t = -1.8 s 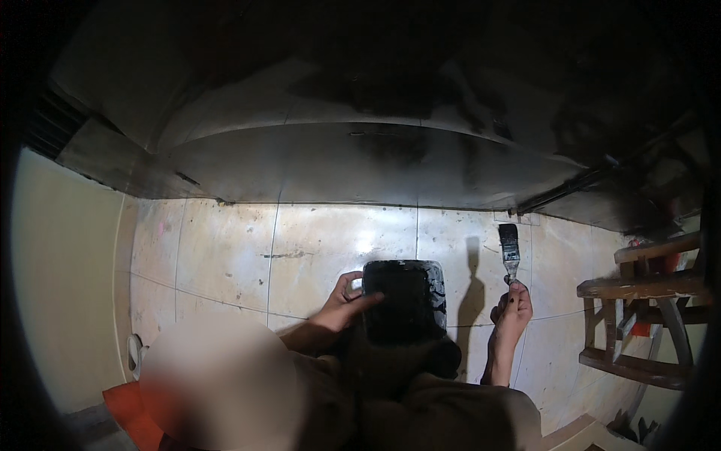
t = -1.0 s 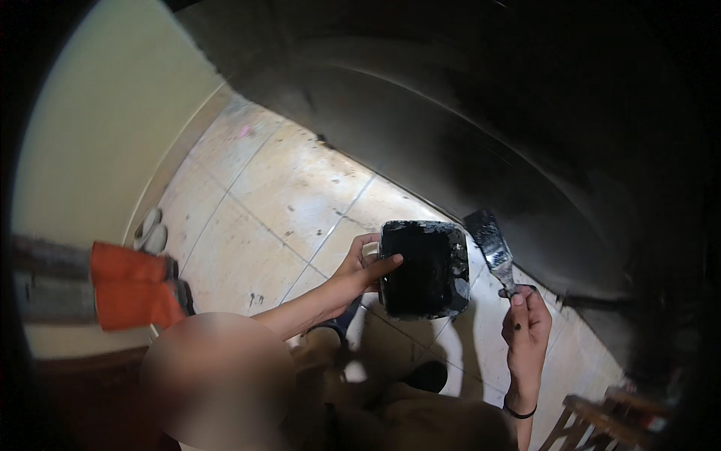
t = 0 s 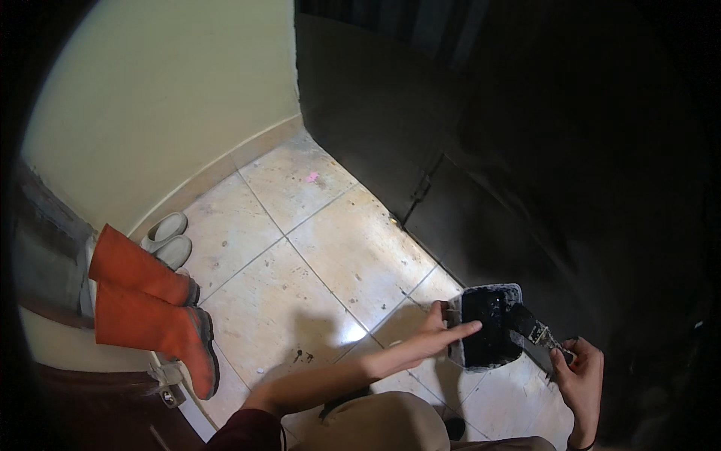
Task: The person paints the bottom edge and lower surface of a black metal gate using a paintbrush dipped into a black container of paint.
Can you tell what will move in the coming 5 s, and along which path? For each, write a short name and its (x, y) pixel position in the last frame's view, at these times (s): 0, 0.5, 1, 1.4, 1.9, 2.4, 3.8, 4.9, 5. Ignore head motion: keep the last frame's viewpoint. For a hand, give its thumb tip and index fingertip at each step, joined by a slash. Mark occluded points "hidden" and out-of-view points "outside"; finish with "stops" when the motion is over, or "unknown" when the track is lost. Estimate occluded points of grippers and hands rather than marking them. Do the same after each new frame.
square black paint container: (490, 326) (485, 299) (518, 371) (534, 383) (525, 358) (486, 332) (445, 299) (430, 287) (431, 288)
paintbrush: (541, 336) (527, 327) (549, 406) (549, 411) (543, 387) (507, 378) (517, 320) (523, 311) (509, 317)
left hand: (477, 324)/(458, 309) (477, 312)/(467, 287) (511, 369)/(509, 342) (528, 381)/(526, 352) (518, 361)/(509, 329) (472, 328)/(467, 316) (423, 296)/(424, 290) (408, 289)/(411, 280) (410, 289)/(412, 280)
right hand: (555, 355)/(563, 353) (546, 355)/(554, 357) (550, 419)/(552, 426) (550, 424)/(551, 433) (549, 401)/(550, 411) (511, 396)/(513, 397) (509, 332)/(498, 336) (516, 320)/(503, 325) (502, 324)/(490, 329)

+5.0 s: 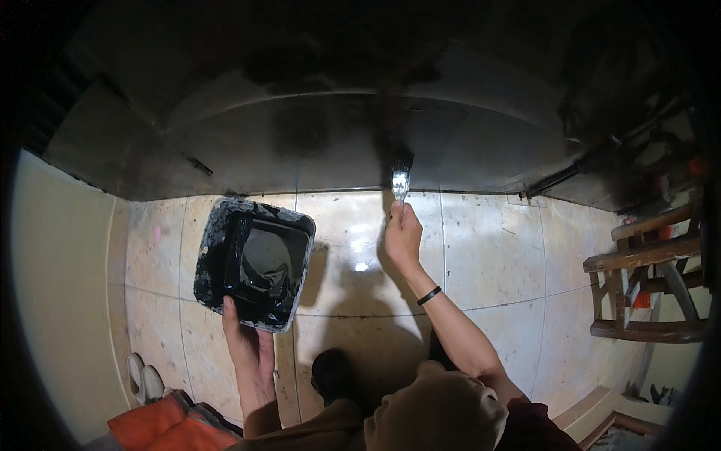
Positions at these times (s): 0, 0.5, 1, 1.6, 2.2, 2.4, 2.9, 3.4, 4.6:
square black paint container: (255, 264) (253, 263) (248, 269) (246, 269) (244, 272) (247, 263) (265, 272) (258, 273) (266, 280)
paintbrush: (400, 187) (393, 166) (441, 169) (421, 184) (443, 175) (427, 206) (436, 187) (400, 180) (438, 187)
left hand: (221, 297)/(234, 273) (220, 301)/(234, 275) (217, 303)/(232, 279) (217, 301)/(230, 276) (215, 307)/(227, 286) (217, 295)/(227, 273) (223, 294)/(238, 271) (220, 295)/(235, 277) (225, 302)/(234, 278)
right hand: (397, 202)/(392, 217) (391, 188)/(384, 205) (441, 188)/(427, 207) (425, 204)/(414, 220) (434, 204)/(423, 226) (426, 224)/(422, 238) (435, 210)/(426, 226) (399, 208)/(390, 224) (441, 204)/(428, 220)

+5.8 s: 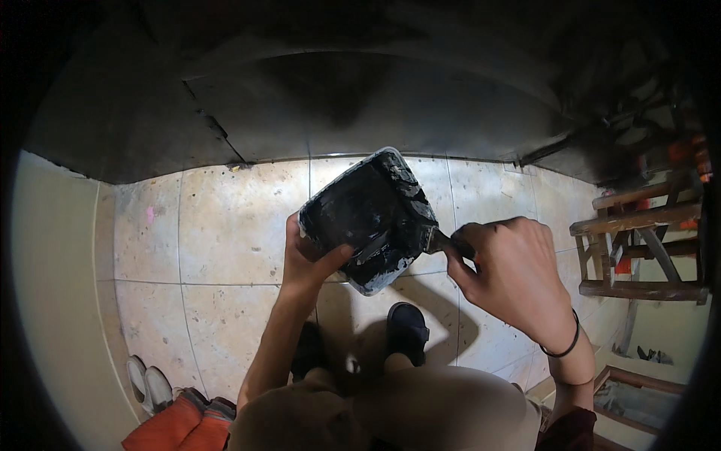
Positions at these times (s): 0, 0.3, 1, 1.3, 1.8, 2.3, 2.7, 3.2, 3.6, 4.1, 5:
square black paint container: (367, 221) (362, 218) (339, 218) (323, 205) (294, 187) (252, 257) (248, 260) (235, 267) (238, 265) (243, 261) (245, 263)
paintbrush: (434, 239) (424, 230) (383, 255) (382, 238) (392, 128) (373, 146) (374, 121) (391, 121) (379, 167) (399, 159) (402, 114)
left hand: (352, 247)/(318, 209) (350, 249)/(311, 208) (316, 238)/(303, 219) (297, 226)/(290, 212) (270, 213)/(264, 197) (230, 285)/(229, 266) (221, 289)/(224, 268) (209, 298)/(210, 276) (211, 295)/(210, 272) (210, 293)/(220, 270) (212, 295)/(225, 270)
right hand: (461, 251)/(478, 257) (443, 237)/(459, 240) (412, 279)/(423, 274) (404, 255)/(407, 261) (399, 158)/(392, 167) (375, 164)/(367, 174) (370, 148)/(365, 156) (386, 148)/(377, 157) (379, 181)/(371, 190) (398, 176)/(393, 186) (399, 139)/(394, 145)

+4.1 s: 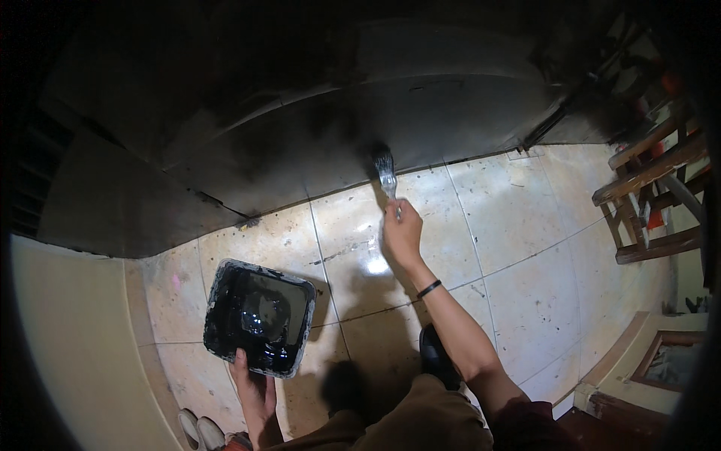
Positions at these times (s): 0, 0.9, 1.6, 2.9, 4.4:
square black paint container: (259, 318) (261, 319) (266, 315) (270, 320) (237, 326)
paintbrush: (389, 185) (370, 143) (349, 150) (387, 139) (351, 206)
left hand: (233, 352)/(241, 328) (236, 353)/(245, 328) (242, 349)/(242, 324) (241, 353)/(246, 329) (210, 361)/(218, 337)
right hand: (391, 203)/(390, 213) (374, 170)/(373, 177) (353, 175)/(356, 182) (391, 171)/(389, 180) (354, 218)/(356, 229)

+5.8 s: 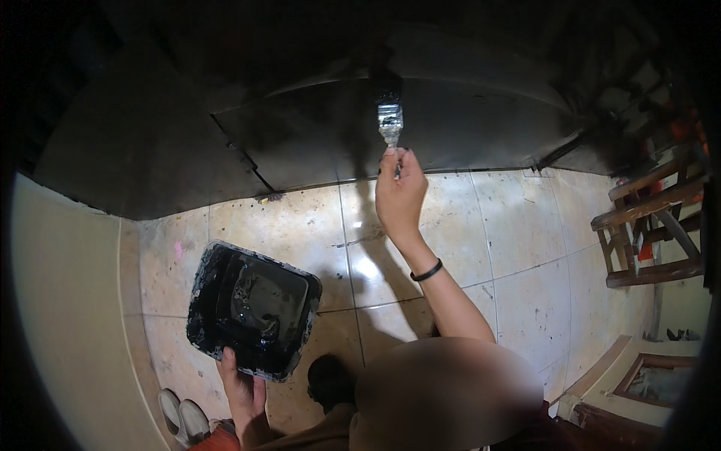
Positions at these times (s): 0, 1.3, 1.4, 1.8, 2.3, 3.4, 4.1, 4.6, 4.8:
square black paint container: (254, 311) (255, 302) (253, 298) (248, 306) (242, 304) stops
paintbrush: (390, 127) (420, 155) (398, 166) (386, 162) (384, 199) (423, 172) (395, 184) (422, 165) (417, 199)
left hand: (221, 350)/(231, 325) (230, 339)/(231, 315) (229, 338)/(231, 312) (220, 343)/(225, 321) (215, 339)/(223, 317) (215, 332)/(223, 309) (216, 337)/(220, 308) stops
right hand: (387, 152)/(384, 162) (419, 182)/(410, 193) (400, 187)/(398, 195) (390, 178)/(381, 193) (385, 209)/(380, 220) (430, 198)/(424, 204) (399, 206)/(394, 213) (426, 198)/(423, 199) (420, 215)/(417, 220)

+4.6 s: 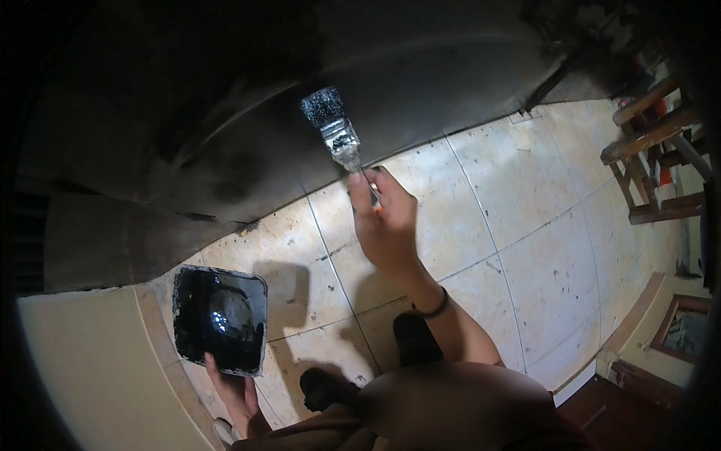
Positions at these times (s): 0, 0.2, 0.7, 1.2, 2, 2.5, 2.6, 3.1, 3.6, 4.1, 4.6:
square black paint container: (220, 320) (220, 320) (221, 315) (222, 318) (223, 314) (233, 313) (233, 317) (256, 299) (246, 304) (230, 305) (247, 298)
paintbrush: (342, 147) (379, 181) (413, 177) (420, 172) (415, 169) (371, 168) (358, 164) (274, 293) (252, 303) (248, 304) (277, 309)
left hand: (203, 355)/(211, 331) (203, 356)/(211, 330) (202, 350)/(212, 326) (202, 351)/(211, 328) (203, 350)/(212, 326) (212, 349)/(221, 327) (214, 352)/(223, 331) (249, 328)/(235, 305) (248, 337)/(226, 319) (234, 334)/(220, 321) (246, 325)/(234, 316)
right hand: (354, 180)/(358, 182) (385, 198)/(385, 203) (417, 186)/(417, 197) (427, 180)/(425, 192) (422, 179)/(423, 190) (382, 187)/(383, 197) (371, 183)/(371, 197) (294, 299)/(317, 289) (264, 304)/(277, 293) (263, 313)/(272, 296) (299, 318)/(303, 307)

